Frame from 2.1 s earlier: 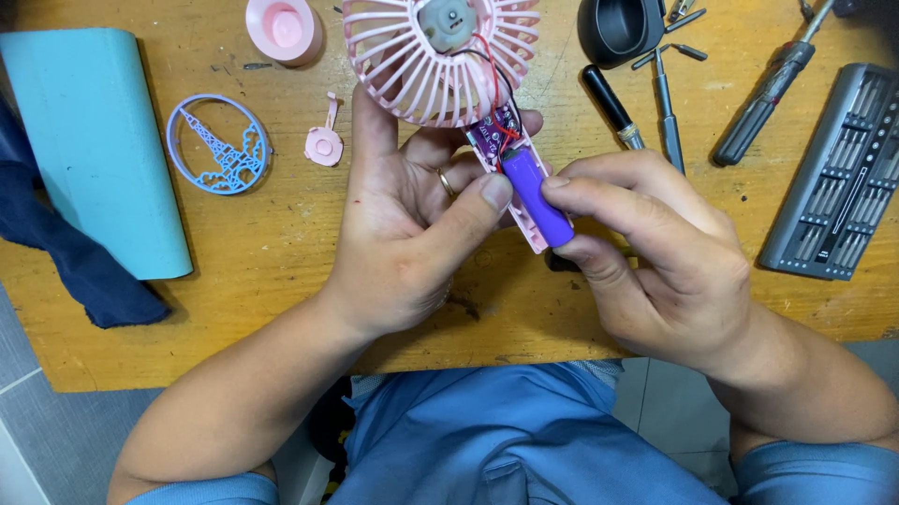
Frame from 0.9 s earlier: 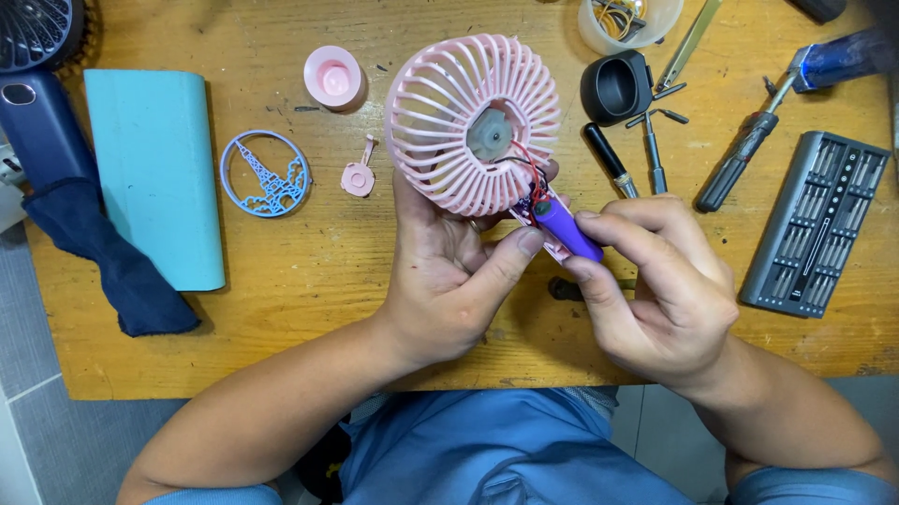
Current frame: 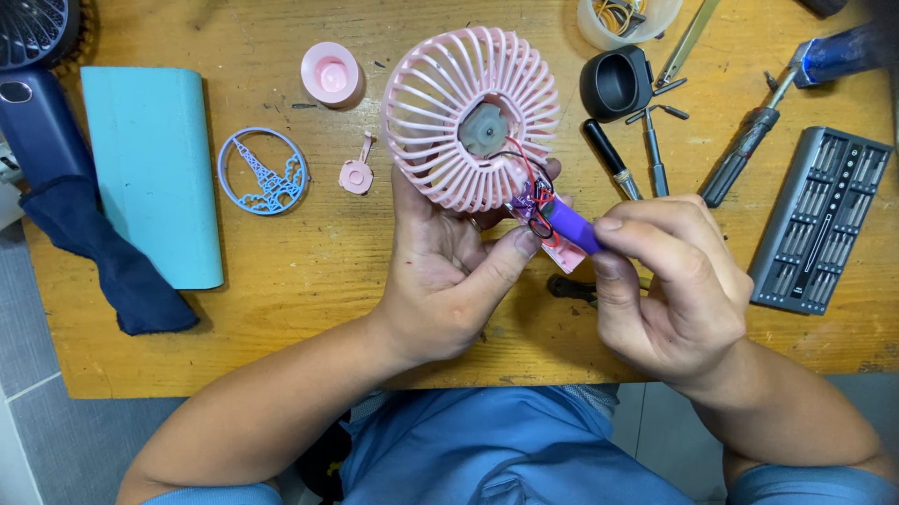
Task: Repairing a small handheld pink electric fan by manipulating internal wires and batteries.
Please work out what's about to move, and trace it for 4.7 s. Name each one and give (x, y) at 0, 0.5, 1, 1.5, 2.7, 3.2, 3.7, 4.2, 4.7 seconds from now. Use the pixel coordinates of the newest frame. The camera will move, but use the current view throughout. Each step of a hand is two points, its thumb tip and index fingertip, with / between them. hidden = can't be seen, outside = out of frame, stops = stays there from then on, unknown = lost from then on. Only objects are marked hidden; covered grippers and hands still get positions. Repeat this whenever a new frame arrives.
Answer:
pink handheld fan body: (487, 150) (482, 145) (476, 138) (468, 139) (478, 122) (478, 139) (520, 165) (500, 165) (499, 193)
purple cylindrical battery: (573, 227) (562, 232) (558, 231) (550, 230) (545, 240) (532, 239) (563, 257) (559, 242) (557, 238)
left hand: (530, 247)/(458, 129) (525, 244)/(444, 124) (522, 244)/(428, 122) (520, 244)/(432, 120) (510, 243)/(443, 115) (509, 238)/(478, 132) (544, 267)/(488, 139) (523, 229)/(475, 140) (521, 249)/(466, 168)
right hand: (592, 244)/(606, 226) (560, 263)/(577, 223) (570, 248)/(591, 225) (555, 262)/(569, 234) (603, 263)/(566, 236) (601, 272)/(605, 233) (553, 293)/(583, 234) (545, 269)/(565, 221) (545, 253)/(560, 211)

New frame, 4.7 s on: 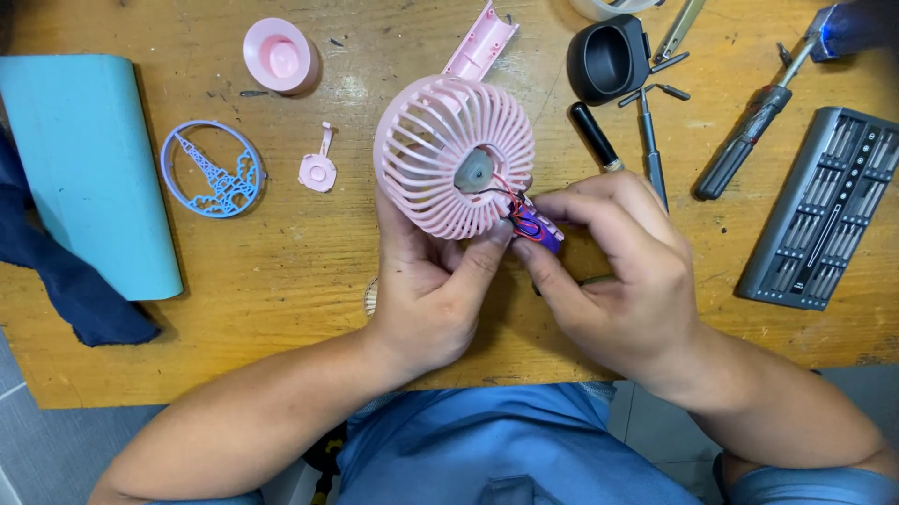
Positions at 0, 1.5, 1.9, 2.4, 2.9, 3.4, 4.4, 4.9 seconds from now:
pink handheld fan body: (473, 182) (449, 156) (465, 172) (466, 168) (468, 166) (464, 149) (457, 166) (452, 164)
purple cylindrical battery: (537, 233) (570, 249) (595, 261) (607, 264) (563, 267) (567, 269) (575, 271) (538, 257)
left hand: (499, 243)/(435, 157) (484, 225)/(424, 127) (498, 241)/(422, 131) (495, 241)/(429, 134) (493, 238)/(433, 139) (482, 226)/(448, 142) (498, 245)/(429, 137) (498, 242)/(423, 136)
right hand: (525, 248)/(540, 203) (540, 258)/(555, 211) (536, 259)/(561, 202) (547, 246)/(559, 209) (534, 253)/(533, 224) (549, 264)/(529, 228) (520, 276)/(559, 247) (536, 277)/(556, 257)

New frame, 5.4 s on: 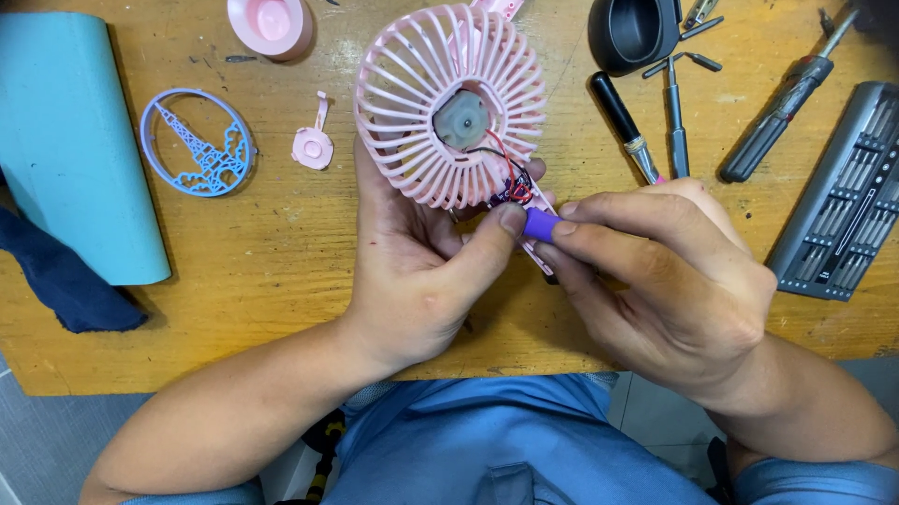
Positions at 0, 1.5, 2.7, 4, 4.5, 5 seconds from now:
pink handheld fan body: (466, 142) (437, 95) (439, 79) (432, 115) (432, 143) (427, 141)
purple cylindrical battery: (549, 229) (525, 205) (525, 207) (532, 200) (538, 205) (541, 208)
left hand: (512, 226)/(432, 108) (483, 187)/(422, 91) (474, 183)/(434, 83) (478, 202)/(422, 96) (481, 217)/(431, 119) (478, 218)/(429, 122)
right hand: (541, 245)/(562, 229) (567, 246)/(539, 219) (564, 253)/(558, 239) (548, 245)/(561, 221) (554, 247)/(575, 221) (559, 240)/(583, 215)

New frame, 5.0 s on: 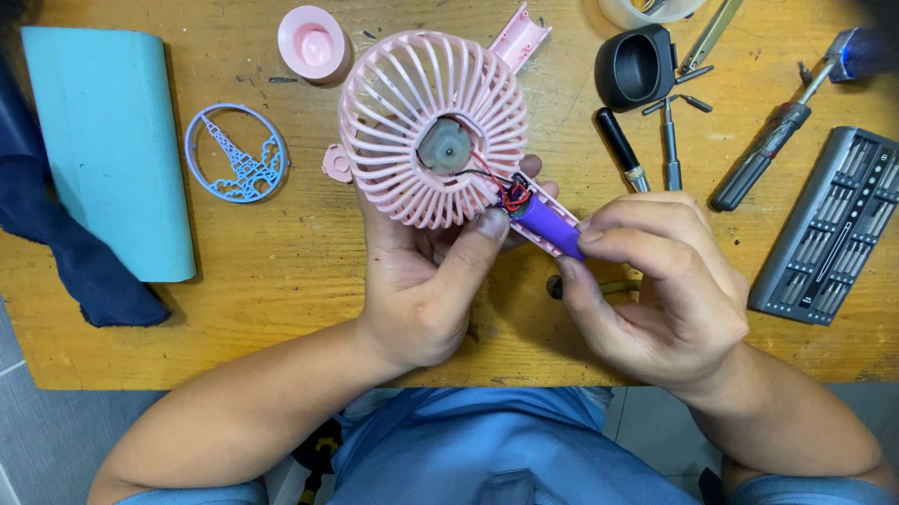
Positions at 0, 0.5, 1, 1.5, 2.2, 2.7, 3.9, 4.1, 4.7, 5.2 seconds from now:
pink handheld fan body: (452, 163) (465, 166) (495, 189) (496, 185) (506, 180) (517, 175) (538, 161) (538, 160) (535, 168) (521, 180)
purple cylindrical battery: (551, 227) (585, 234) (590, 255) (593, 249) (582, 247) (589, 244) hidden hidden hidden (619, 254)
left hand: (493, 234)/(457, 146) (501, 238)/(437, 139) (511, 259)/(449, 156) (516, 264)/(457, 157) (522, 254)/(462, 148) (527, 255)/(482, 157) (533, 254)/(506, 147) (533, 253)/(501, 141) (531, 259)/(489, 145) (526, 263)/(479, 150)
right hand: (565, 258)/(590, 235) (617, 258)/(629, 212) (558, 269)/(581, 209) (567, 255)/(577, 217) (553, 245)/(570, 225) (551, 244)/(573, 227) (573, 261)/(574, 233) (568, 256)/(584, 235) (557, 260)/(566, 236) (549, 261)/(556, 242)

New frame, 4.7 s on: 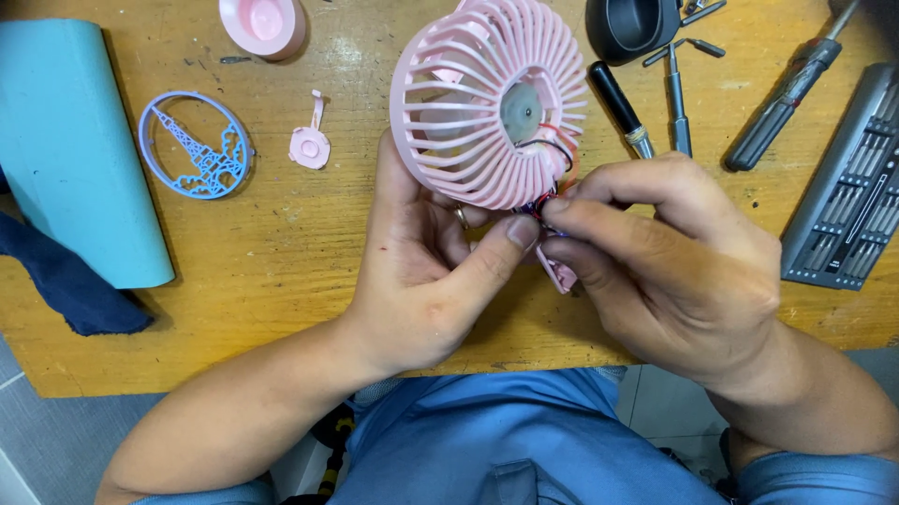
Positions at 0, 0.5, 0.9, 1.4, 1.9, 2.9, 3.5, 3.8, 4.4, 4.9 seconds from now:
pink handheld fan body: (515, 137) (502, 151) (472, 155) (435, 116) (428, 106) (423, 89) (444, 135) (458, 153) (465, 122) (493, 98)
purple cylindrical battery: hidden (614, 228) (557, 222) (541, 212) (534, 208) (523, 203) (539, 217) (542, 225) (540, 231) (548, 219)
left hand: (519, 239)/(462, 114) (515, 243)/(452, 122) (502, 244)/(407, 116) (486, 206)/(412, 97) (480, 199)/(410, 92) (471, 187)/(410, 83) (503, 233)/(441, 131) (520, 241)/(489, 148) (515, 238)/(437, 105) (527, 239)/(465, 97)
right hand: (547, 238)/(554, 211) (537, 240)/(542, 220) (527, 256)/(564, 223) (578, 260)/(551, 208) (559, 260)/(559, 222) (570, 242)/(554, 222) (558, 258)/(562, 228) (567, 257)/(576, 208) (563, 257)/(560, 187) (573, 245)/(558, 165)

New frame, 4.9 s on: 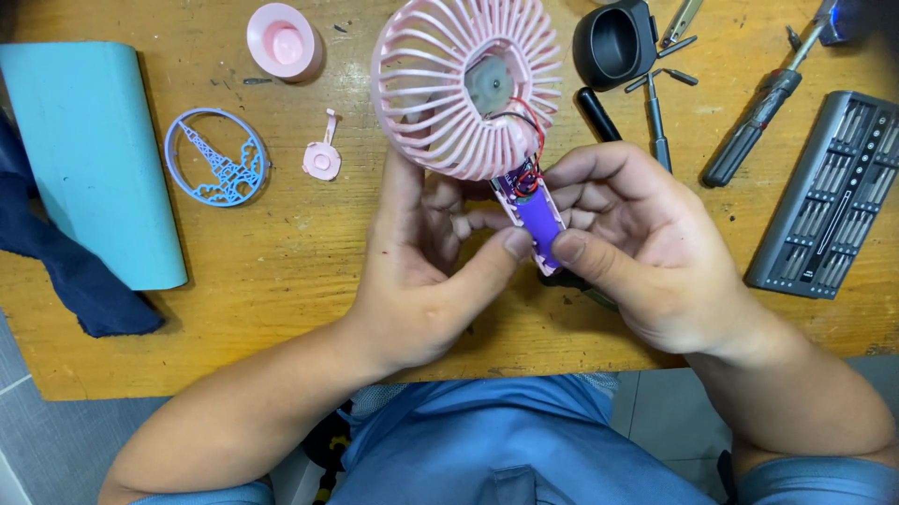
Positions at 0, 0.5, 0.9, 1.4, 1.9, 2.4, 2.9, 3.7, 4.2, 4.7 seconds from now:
pink handheld fan body: (490, 116) (457, 159) (439, 180) (432, 163) (435, 149) (443, 144) (449, 155) (431, 171) stops
purple cylindrical battery: (541, 227) (524, 224) (542, 228) (528, 208) (527, 211) (527, 213) (530, 231) (535, 241) (535, 248) (536, 235)
left hand: (521, 246)/(464, 115) (519, 243)/(522, 210) (497, 237)/(514, 178) (487, 219)/(506, 169) (482, 213)/(495, 169) (484, 206)/(517, 183) (494, 221)/(521, 188) (510, 243)/(520, 190) (507, 247)/(519, 197) (510, 238)/(524, 189)
right hand: (564, 252)/(550, 178) (530, 258)/(544, 201) (524, 261)/(540, 208) (535, 233)/(535, 199) (541, 233)/(537, 199) (545, 235)/(541, 197) (542, 243)/(528, 212) (560, 271)/(561, 202) (553, 285)/(558, 217) (550, 263)/(564, 213)

